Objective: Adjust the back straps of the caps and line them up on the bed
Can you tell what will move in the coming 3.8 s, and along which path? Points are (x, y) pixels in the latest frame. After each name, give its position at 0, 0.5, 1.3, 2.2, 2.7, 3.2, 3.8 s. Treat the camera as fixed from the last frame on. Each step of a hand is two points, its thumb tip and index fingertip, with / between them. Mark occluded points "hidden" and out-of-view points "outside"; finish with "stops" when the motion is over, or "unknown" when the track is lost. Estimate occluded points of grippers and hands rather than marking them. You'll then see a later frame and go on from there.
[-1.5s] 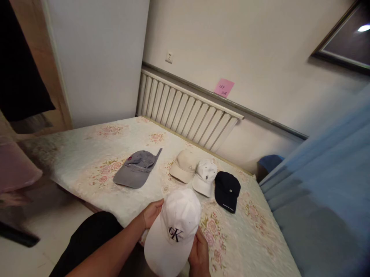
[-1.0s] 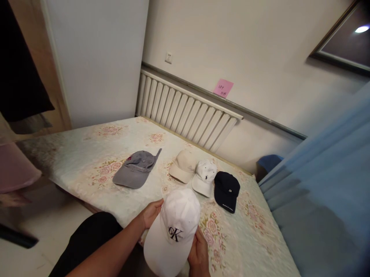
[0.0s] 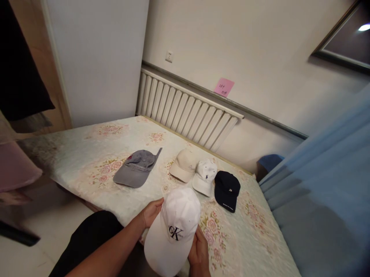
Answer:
left hand: (166, 199)/(175, 206) (166, 199)/(175, 205) (165, 199)/(175, 205) (166, 199)/(176, 205) (165, 199)/(175, 205) (167, 200)/(176, 207) (167, 208)/(174, 209)
right hand: (194, 222)/(188, 216) (194, 223)/(189, 217) (195, 223)/(189, 217) (195, 223)/(189, 217) (195, 230)/(191, 226) (193, 225)/(190, 220) (194, 226)/(192, 223)

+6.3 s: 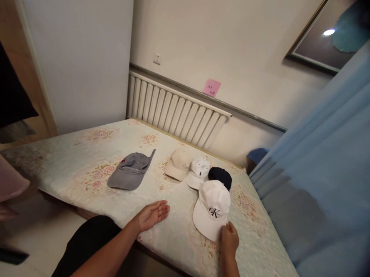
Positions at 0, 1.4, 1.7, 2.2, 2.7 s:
gray cap with pink logo: (131, 171) (131, 171) (130, 171) (136, 174) (153, 200)
left hand: (161, 204)/(166, 203) (125, 192)/(126, 191) (123, 185)/(124, 182) (131, 184)/(130, 177) (157, 214)/(157, 206)

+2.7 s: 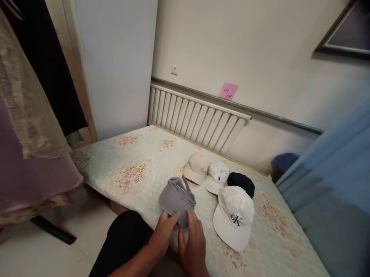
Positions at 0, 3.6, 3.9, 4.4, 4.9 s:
gray cap with pink logo: (177, 199) (177, 221) (185, 225) (184, 222) (191, 209)
right hand: (184, 229)/(189, 212) (189, 257)/(186, 245) (198, 244)/(196, 246) unknown

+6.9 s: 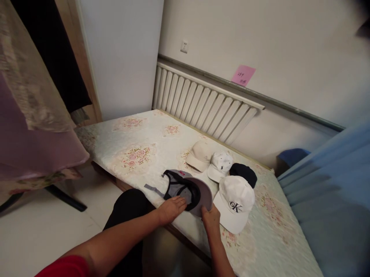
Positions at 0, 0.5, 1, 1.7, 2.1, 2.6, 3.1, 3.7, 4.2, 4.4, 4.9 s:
left hand: (182, 210)/(188, 206) (174, 206)/(181, 203) (182, 213)/(188, 206) (191, 218)/(196, 207) (190, 219)/(194, 206) (184, 220)/(189, 205) (184, 220)/(189, 204) (179, 218)/(184, 205) (167, 187)/(168, 180) (164, 179)/(163, 174) (165, 178)/(166, 178)
right hand: (205, 205)/(202, 202) (204, 205)/(201, 202) (206, 202)/(204, 197) (198, 207)/(200, 208) stops

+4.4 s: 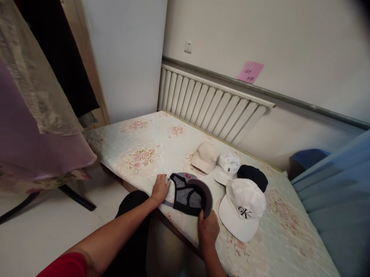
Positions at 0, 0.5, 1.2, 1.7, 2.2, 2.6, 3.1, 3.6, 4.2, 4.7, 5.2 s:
gray cap with pink logo: (192, 193) (192, 194) (192, 194) (194, 193) (196, 185) (197, 183) (193, 182) stops
left hand: (169, 181)/(168, 176) (169, 180)/(170, 180) (173, 180)/(170, 181) (178, 179)/(177, 180) (183, 174)/(180, 175) (181, 175)/(178, 177) (181, 177)/(179, 178) (181, 177)/(179, 179) (181, 177)/(178, 176) (180, 175)/(178, 176) (181, 176)/(179, 173)
right hand: (204, 210)/(205, 214) (204, 210)/(205, 214) (205, 209)/(206, 213) (206, 208)/(208, 211) (208, 194)/(208, 199) (210, 187)/(210, 194) (207, 201)/(207, 201) (189, 205)/(187, 203) (191, 204)/(189, 202) (187, 205)/(185, 200) (178, 205)/(173, 197)

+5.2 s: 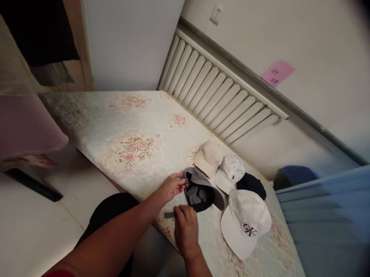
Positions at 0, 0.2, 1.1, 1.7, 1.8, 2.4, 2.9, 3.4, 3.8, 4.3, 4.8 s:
left hand: (187, 181)/(184, 176) (188, 181)/(185, 178) (190, 182)/(186, 180) (190, 184)/(188, 181) (190, 184)/(188, 181) (190, 185)/(188, 181) (191, 185)/(189, 181) (192, 185)/(189, 182) (191, 185)/(188, 180) stops
right hand: (180, 216)/(174, 207) (176, 215)/(170, 209) (191, 190)/(189, 193) (192, 188)/(189, 189) (192, 188)/(189, 190) (192, 189)/(189, 190) (193, 189)/(190, 190) (194, 191)/(194, 191) (194, 192)/(195, 184) (195, 193)/(192, 188) (200, 189)/(198, 190)

